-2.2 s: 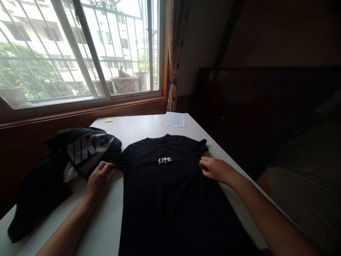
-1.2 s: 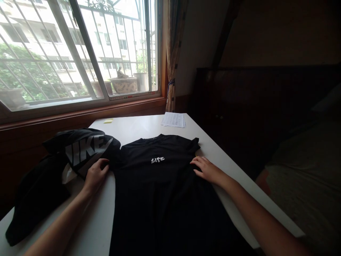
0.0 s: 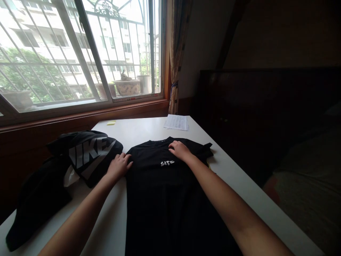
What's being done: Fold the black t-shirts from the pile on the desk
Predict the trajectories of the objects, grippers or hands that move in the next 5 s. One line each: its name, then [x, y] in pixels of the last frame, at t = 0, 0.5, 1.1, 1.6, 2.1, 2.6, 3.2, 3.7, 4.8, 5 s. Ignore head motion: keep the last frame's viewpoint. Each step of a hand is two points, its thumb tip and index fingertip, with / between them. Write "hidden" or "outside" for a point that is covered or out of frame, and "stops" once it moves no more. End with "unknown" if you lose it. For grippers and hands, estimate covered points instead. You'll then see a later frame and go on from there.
left hand: [132, 162]/[131, 156] [120, 162]/[120, 155] [118, 163]/[122, 158] [156, 154]/[154, 147] [155, 148]/[151, 142] [155, 148]/[151, 142] [159, 162]/[160, 158] [162, 167]/[162, 156] [159, 152]/[162, 145] [152, 150]/[155, 145]
right hand: [170, 150]/[169, 148] [161, 148]/[163, 147] [170, 146]/[170, 142] [170, 148]/[169, 143] [176, 146]/[177, 140] [201, 149]/[201, 144] [208, 154]/[211, 147] [206, 158]/[205, 154] [204, 153]/[203, 148] [205, 157]/[204, 148]

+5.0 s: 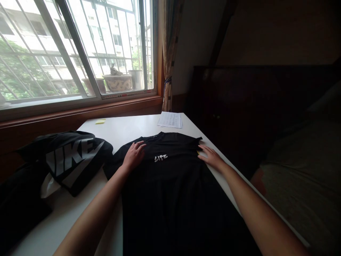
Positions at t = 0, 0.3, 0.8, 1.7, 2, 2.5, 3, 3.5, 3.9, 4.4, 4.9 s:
black t-shirt with small white lettering: [165, 182] [165, 183] [164, 184] [158, 189] [159, 192] [160, 193] [161, 195] [161, 196] [162, 194] stops
left hand: [144, 151]/[147, 145] [128, 166]/[128, 158] [118, 171]/[121, 164] [116, 221]/[119, 223] [112, 219]/[116, 222] [114, 239]/[120, 236] outside outside [116, 217]/[122, 205] [119, 217]/[123, 197] [122, 182]/[125, 171]
right hand: [199, 155]/[198, 146] [203, 163]/[201, 152] [203, 176]/[200, 165] [195, 193]/[195, 196] [205, 194]/[206, 198] [202, 212]/[199, 212] [207, 228]/[207, 235] [215, 225]/[213, 227] [210, 194]/[211, 195] [224, 192]/[224, 194] [210, 178]/[209, 177]

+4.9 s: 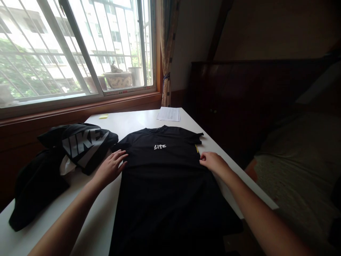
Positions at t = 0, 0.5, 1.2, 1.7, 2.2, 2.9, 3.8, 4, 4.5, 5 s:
black t-shirt with small white lettering: [162, 173] [164, 172] [161, 167] [155, 162] [154, 160] [151, 157] [150, 159] stops
left hand: [126, 163]/[128, 156] [127, 156]/[126, 148] [133, 148]/[133, 142] [128, 139]/[129, 135] [131, 162]/[135, 157] [124, 159]/[126, 151] [98, 206]/[103, 203] [98, 205]/[102, 204] [92, 205]/[97, 202] [89, 207]/[94, 204]
right hand: [202, 160]/[202, 160] [204, 155]/[201, 154] [184, 147]/[182, 142] [176, 143]/[176, 138] [187, 153]/[184, 148] [181, 154]/[179, 147] [187, 199]/[185, 202] [182, 206]/[180, 203] [195, 203]/[190, 206] [209, 197]/[199, 195]

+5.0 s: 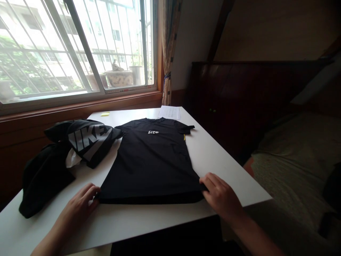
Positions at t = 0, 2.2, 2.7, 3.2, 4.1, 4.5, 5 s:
black t-shirt with small white lettering: [152, 155] [155, 158] [156, 158] [156, 161] [157, 161] stops
right hand: [209, 188]/[199, 185] [193, 163]/[192, 164] [198, 162]/[198, 163] [194, 157]/[194, 158] [187, 170]/[185, 160] [198, 165]/[196, 157] [182, 146]/[183, 141]

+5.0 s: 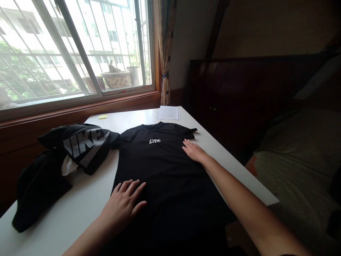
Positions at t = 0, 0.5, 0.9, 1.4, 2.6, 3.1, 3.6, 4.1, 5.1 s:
left hand: [145, 206]/[148, 186] [145, 207]/[151, 192] [148, 176]/[152, 163] [143, 161]/[140, 151] [132, 169]/[132, 159] [137, 201]/[140, 199] [139, 200]/[140, 201] [139, 199]/[141, 201] [142, 200]/[143, 203]
right hand: [182, 148]/[183, 142] [187, 141]/[184, 136] [180, 142]/[179, 136] [181, 157]/[183, 147] [219, 181]/[214, 172] [218, 185]/[218, 189] [220, 183]/[219, 186] [215, 182]/[215, 185] [221, 182]/[219, 184]

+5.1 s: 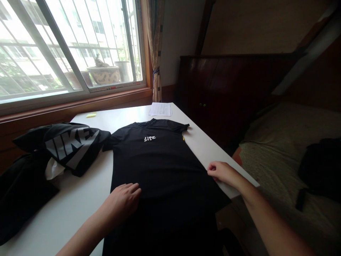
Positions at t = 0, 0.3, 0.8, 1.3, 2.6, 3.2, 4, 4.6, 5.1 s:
black t-shirt with small white lettering: [153, 166] [153, 166] [154, 166] [155, 166] [158, 167] [159, 169] [159, 171] [160, 172] [164, 173]
left hand: [136, 197]/[137, 199] [136, 197]/[138, 199] [136, 196]/[137, 199] [139, 199]/[139, 201] [141, 194]/[141, 195] [131, 186]/[133, 170] [126, 186]/[126, 191] [108, 156]/[106, 151] [110, 159]/[106, 150]
right hand: [210, 173]/[209, 174] [204, 166]/[204, 167] [204, 165]/[204, 167] [207, 165]/[206, 167] [211, 165]/[210, 166] [185, 162]/[182, 152] [185, 149]/[182, 145] [165, 140]/[164, 135] [173, 143]/[171, 137]

